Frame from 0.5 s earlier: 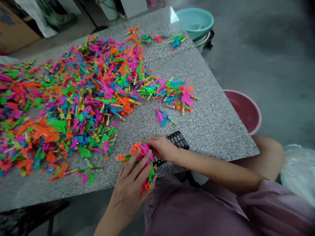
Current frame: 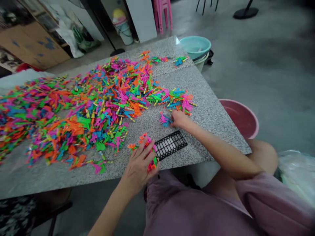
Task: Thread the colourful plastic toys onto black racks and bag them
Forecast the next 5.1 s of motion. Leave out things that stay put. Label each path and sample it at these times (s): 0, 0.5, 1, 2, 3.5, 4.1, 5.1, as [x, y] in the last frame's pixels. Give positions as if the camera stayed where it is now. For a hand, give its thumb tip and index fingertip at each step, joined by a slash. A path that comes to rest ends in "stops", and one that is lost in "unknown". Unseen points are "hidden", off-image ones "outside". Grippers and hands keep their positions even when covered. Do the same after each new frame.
black plastic rack: [163, 148] [160, 147] [160, 145] [156, 149] [157, 149] [156, 146] [152, 147]
pink and blue plastic toy: [165, 121] [169, 145] [162, 151] hidden hidden hidden hidden
pink plastic toy: [187, 103] [187, 103] [187, 103] [172, 131] hidden hidden hidden
green and orange plastic toy: hidden hidden hidden [186, 117] [178, 124] [159, 155] hidden
pink and orange plastic toy: hidden hidden hidden hidden [186, 101] [186, 101] [190, 106]
left hand: [156, 160]/[156, 157] [157, 161]/[158, 155] [159, 160]/[158, 142] [155, 164]/[155, 155] [155, 162]/[154, 154] [157, 160]/[158, 146] [149, 158]/[150, 149]
right hand: [174, 125]/[173, 117] [163, 157]/[164, 154] [163, 157]/[158, 155] [165, 139]/[164, 136] [178, 135]/[182, 133] [161, 158]/[156, 156] [195, 118]/[197, 120]

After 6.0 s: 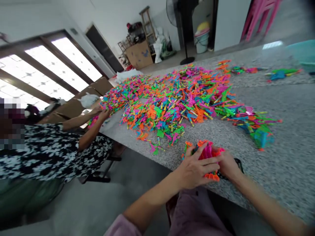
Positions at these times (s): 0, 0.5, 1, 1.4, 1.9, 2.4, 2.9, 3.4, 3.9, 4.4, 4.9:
black plastic rack: [214, 164] [229, 170] [226, 163] [224, 162] [224, 162] [219, 157] [222, 155] [223, 156] [224, 159] [225, 158] [220, 155]
pink and orange plastic toy: [248, 151] [225, 156] hidden hidden hidden hidden hidden hidden hidden hidden hidden
green and blue plastic toy: [261, 136] [261, 136] [261, 136] [245, 144] [230, 166] [218, 164] hidden hidden hidden hidden hidden
blue and orange plastic toy: hidden hidden hidden hidden hidden [250, 122] [250, 122] [270, 142] [276, 160] [235, 144] [217, 151]
left hand: [219, 181]/[220, 168] [224, 177]/[230, 170] [217, 171]/[222, 164] [219, 171]/[220, 163] [220, 170]/[221, 162] [225, 168]/[226, 158] [223, 165]/[227, 158] [223, 166]/[227, 159] [221, 167]/[226, 158] [224, 167]/[226, 160] [223, 168]/[228, 161]

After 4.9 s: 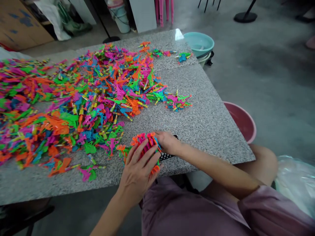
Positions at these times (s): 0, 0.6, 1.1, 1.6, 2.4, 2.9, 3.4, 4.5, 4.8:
green and pink plastic toy: [174, 102] [172, 101] [178, 148] hidden hidden hidden hidden hidden hidden
green and pink plastic toy: hidden hidden [180, 106] [180, 106] [192, 117] [189, 118] [159, 139] hidden hidden
left hand: [160, 164]/[162, 154] [161, 174]/[161, 157] [166, 179]/[163, 158] [167, 170]/[166, 149] [160, 164]/[165, 153] [162, 166]/[164, 154] [161, 165]/[163, 154] [160, 175]/[164, 154] [159, 166]/[163, 154]
right hand: [157, 145]/[151, 141] [174, 92]/[173, 92] [168, 158]/[168, 158] unknown

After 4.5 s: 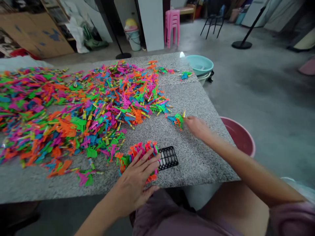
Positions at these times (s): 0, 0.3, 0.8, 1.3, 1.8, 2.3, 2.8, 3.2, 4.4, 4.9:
green and orange plastic toy: [179, 120] [181, 120] [165, 167] hidden hidden hidden hidden hidden hidden hidden
blue plastic toy: [172, 119] [172, 119] [172, 119] [174, 121] [167, 150] [162, 156] [156, 153] [160, 155] hidden hidden
green and blue plastic toy: hidden hidden hidden hidden [162, 109] [162, 109] [161, 107] [186, 151] [171, 161] hidden
left hand: [157, 185]/[162, 164] [157, 176]/[161, 163] [160, 178]/[162, 164] [158, 175]/[164, 163] [157, 175]/[163, 164] [157, 174]/[163, 164] [159, 175]/[162, 164] [159, 175]/[163, 165] [164, 172]/[164, 159] [164, 173]/[165, 158]
right hand: [186, 124]/[183, 124] [187, 120]/[182, 122] [163, 171]/[162, 170] [187, 118]/[182, 117] [162, 154]/[159, 151] [156, 151]/[155, 153] [169, 105]/[166, 103] [171, 158]/[176, 158] [165, 167]/[165, 165] [167, 131]/[163, 127]

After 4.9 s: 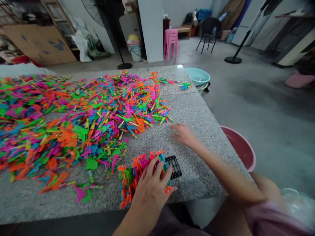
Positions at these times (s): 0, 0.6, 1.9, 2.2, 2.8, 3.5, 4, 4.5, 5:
pink and blue plastic toy: hidden [181, 126] [168, 163] hidden hidden hidden hidden hidden hidden
green plastic toy: [158, 117] [158, 117] [158, 117] [170, 139] [176, 169] [165, 166] hidden hidden hidden
blue and orange plastic toy: hidden hidden hidden hidden [170, 123] [168, 120] [186, 153] [167, 158] hidden
left hand: [171, 186]/[171, 169] [161, 188]/[170, 175] [166, 189]/[169, 179] [169, 191]/[171, 184] [168, 189]/[173, 178] [175, 191]/[173, 175] [171, 183]/[173, 175] [173, 186]/[173, 178] [174, 187]/[174, 180]
right hand: [171, 140]/[167, 136] [184, 139]/[182, 140] [163, 149]/[163, 143] [180, 143]/[179, 141] [170, 181]/[170, 179] [173, 118]/[171, 117] [179, 157]/[176, 155] [166, 163]/[162, 164] [185, 134]/[184, 133]

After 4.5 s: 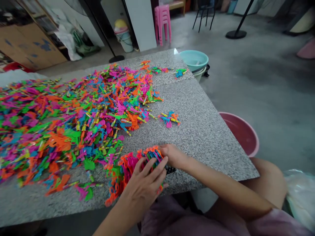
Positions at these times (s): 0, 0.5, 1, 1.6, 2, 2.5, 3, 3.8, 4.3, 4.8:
pink and blue plastic toy: [167, 121] [170, 124] [177, 165] [176, 163] [166, 171] hidden hidden hidden hidden hidden
blue and orange plastic toy: [173, 117] [173, 117] [173, 117] [173, 117] [173, 117] [174, 131] [166, 148] hidden hidden hidden
pink and blue plastic toy: hidden hidden hidden hidden hidden hidden hidden [143, 115] [185, 157] [172, 164]
left hand: [166, 182]/[166, 173] [167, 183]/[167, 175] [168, 183]/[168, 172] [167, 182]/[173, 163] [168, 182]/[173, 164] [164, 179]/[170, 169] [162, 178]/[170, 166] [164, 180]/[168, 168] [163, 179]/[170, 167] [169, 178]/[173, 159]
right hand: [161, 158]/[157, 159] [179, 126]/[178, 124] [169, 172]/[169, 171] [169, 171]/[168, 169] [169, 173]/[166, 168] [171, 125]/[171, 126] [164, 155]/[162, 153] [152, 120]/[152, 115] [177, 167]/[177, 162] [172, 170]/[168, 166]

